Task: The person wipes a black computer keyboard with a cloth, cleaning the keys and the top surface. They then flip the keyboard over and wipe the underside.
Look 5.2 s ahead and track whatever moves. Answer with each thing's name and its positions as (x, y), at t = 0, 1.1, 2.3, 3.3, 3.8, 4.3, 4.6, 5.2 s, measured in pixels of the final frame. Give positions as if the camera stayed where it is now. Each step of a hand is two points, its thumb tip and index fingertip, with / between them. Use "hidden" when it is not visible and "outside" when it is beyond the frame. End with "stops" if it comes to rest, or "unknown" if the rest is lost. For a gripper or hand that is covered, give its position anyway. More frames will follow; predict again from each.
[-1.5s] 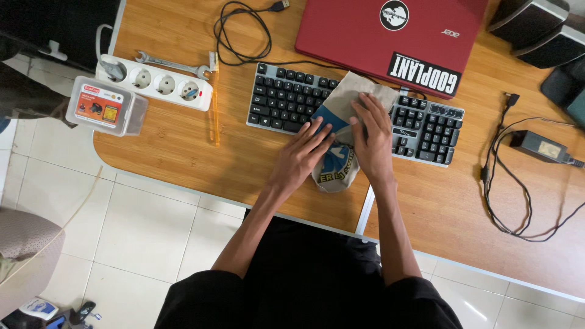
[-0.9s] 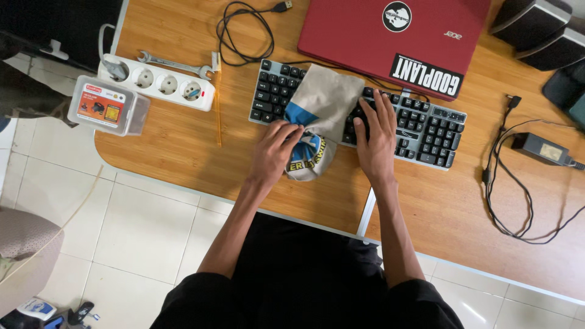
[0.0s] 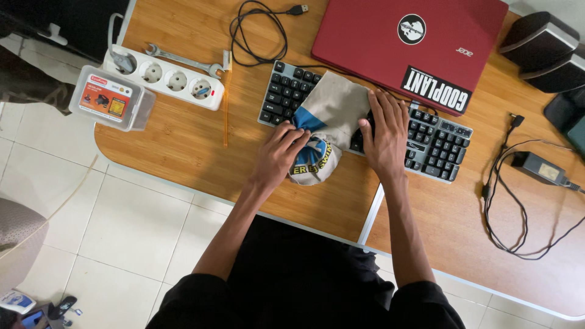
grey and blue printed cloth: (326, 126) (283, 111) (261, 104) (254, 118) (259, 100) (256, 101) (255, 105) (252, 127)
left hand: (299, 146)/(307, 133) (291, 123)/(261, 101) (265, 94)/(263, 71) (267, 107)/(267, 92) (265, 78)/(267, 65) (265, 81)/(266, 66) (264, 86)/(264, 73) (264, 113)/(262, 99)
right hand: (362, 116)/(373, 93) (365, 112)/(374, 92) (320, 107)/(333, 80) (320, 107)/(329, 81) stops

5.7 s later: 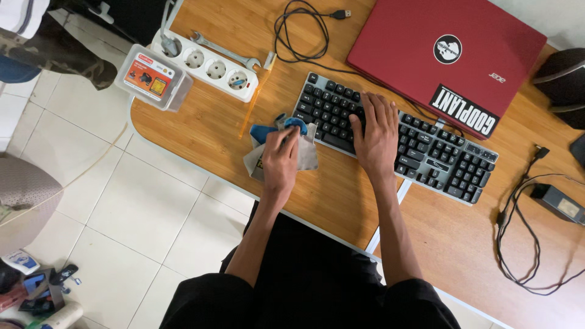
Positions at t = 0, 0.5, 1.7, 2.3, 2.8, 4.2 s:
grey and blue printed cloth: (282, 148) (305, 160) (280, 151) (280, 151) (281, 122) (315, 98)
left hand: (297, 136)/(298, 126) (322, 160)/(325, 152) (297, 146)/(300, 138) (299, 140)/(299, 136) (303, 106)/(301, 101) (339, 88)/(336, 68)

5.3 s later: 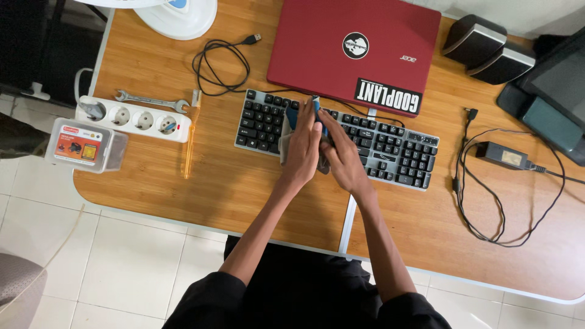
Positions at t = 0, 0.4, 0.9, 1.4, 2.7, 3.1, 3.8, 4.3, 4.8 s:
black and silver computer keyboard: (335, 140) (335, 140) (335, 140) (335, 140) (335, 140) (335, 140) (341, 140) (347, 139) (346, 147)
grey and blue printed cloth: (304, 133) (290, 130) (256, 106) (306, 120) (345, 129) (362, 132) (362, 140) (364, 139) (365, 146)
left hand: (317, 124)/(312, 101) (253, 113)/(250, 94) (246, 123)/(243, 100) (251, 121)/(245, 98) (260, 122)/(245, 98) (288, 121)/(283, 98) (314, 164)/(321, 101) (315, 164)/(326, 105) (315, 169)/(321, 123)
right hand: (325, 144)/(321, 113) (291, 140)/(293, 108) (256, 104)/(243, 76) (316, 134)/(297, 114) (348, 142)/(342, 125) (358, 148)/(364, 114) (357, 155)/(356, 112) (359, 153)/(360, 116) (359, 158)/(363, 126)

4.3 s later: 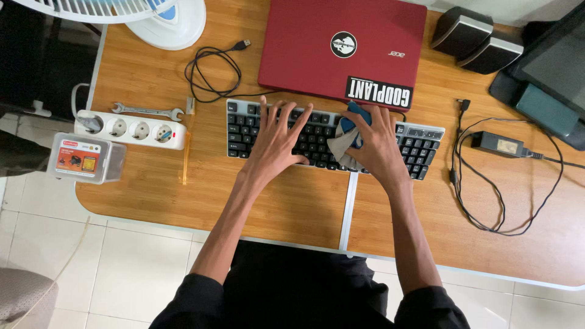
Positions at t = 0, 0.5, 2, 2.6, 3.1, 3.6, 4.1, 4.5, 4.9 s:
black and silver computer keyboard: (335, 138) (332, 146) (327, 151) (330, 151) (329, 151) (327, 148) stops
grey and blue printed cloth: (351, 137) (351, 144) (324, 148) (361, 158) (316, 154) (314, 153) (351, 153) (324, 152) (345, 155)
left hand: (307, 165)/(311, 106) (305, 169)/(305, 123) (311, 153)/(306, 129) (302, 149)/(302, 127) (302, 147)/(300, 126) stops
right hand: (348, 151)/(345, 114) (346, 156)/(346, 124) (299, 177)/(323, 133) (362, 150)/(363, 138) (318, 148)/(319, 135) (318, 146)/(320, 132) (352, 145)/(351, 134) (324, 153)/(317, 135) (341, 154)/(335, 137)

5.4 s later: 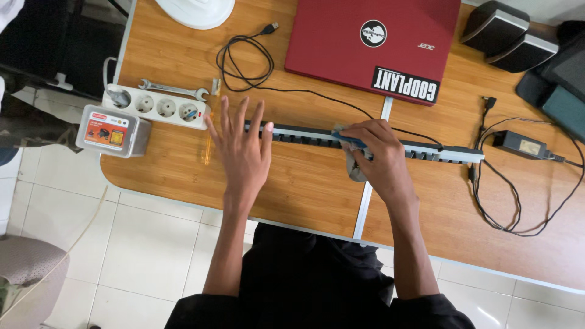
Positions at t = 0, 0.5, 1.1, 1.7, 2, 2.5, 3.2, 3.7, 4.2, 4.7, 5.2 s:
black and silver computer keyboard: (358, 143) (351, 141) (347, 143) (350, 142) (349, 142) (353, 141) (342, 138) (345, 138) (340, 141) (326, 137) (323, 137)
grey and blue printed cloth: (355, 151) (303, 141) (295, 140) (306, 141) (285, 139) (290, 137) (277, 136) (273, 132) (269, 134) (243, 128) (237, 127)
left hand: (271, 123)/(262, 104) (261, 120)/(261, 104) (260, 119)/(260, 102) (259, 115)/(259, 96) (259, 113)/(258, 97) (257, 113)/(257, 96) (235, 112)/(211, 83) (234, 118)/(228, 99) (242, 129)/(226, 98) (236, 129)/(217, 104) (232, 129)/(216, 107)
right hand: (347, 147)/(344, 132) (301, 143)/(290, 125) (294, 142)/(285, 127) (308, 143)/(296, 127) (286, 139)/(274, 122) (292, 144)/(279, 126) (277, 140)/(266, 123) (272, 134)/(262, 116) (267, 134)/(253, 116) (241, 125)/(228, 108) (234, 126)/(220, 109)

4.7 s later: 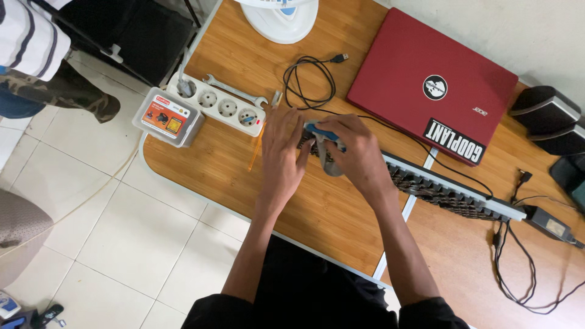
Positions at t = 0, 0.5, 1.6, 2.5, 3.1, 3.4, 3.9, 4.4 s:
black and silver computer keyboard: (405, 175) (403, 175) (406, 179) (411, 177) (420, 180) stops
grey and blue printed cloth: (325, 146) (320, 144) (327, 147) (361, 159) (370, 164) (398, 177) (383, 170) (429, 188)
left hand: (309, 143)/(302, 116) (306, 143)/(300, 119) (312, 143)/(305, 118) (311, 141)/(307, 116) (347, 148)/(348, 132) (343, 149)/(348, 131) (367, 155)/(371, 140) (369, 153)/(371, 138)
right hand: (323, 142)/(318, 124) (316, 142)/(311, 123) (325, 144)/(320, 126) (359, 156)/(355, 140) (368, 163)/(366, 146) (394, 177)/(394, 158) (380, 156)/(385, 149) (425, 176)/(427, 171)

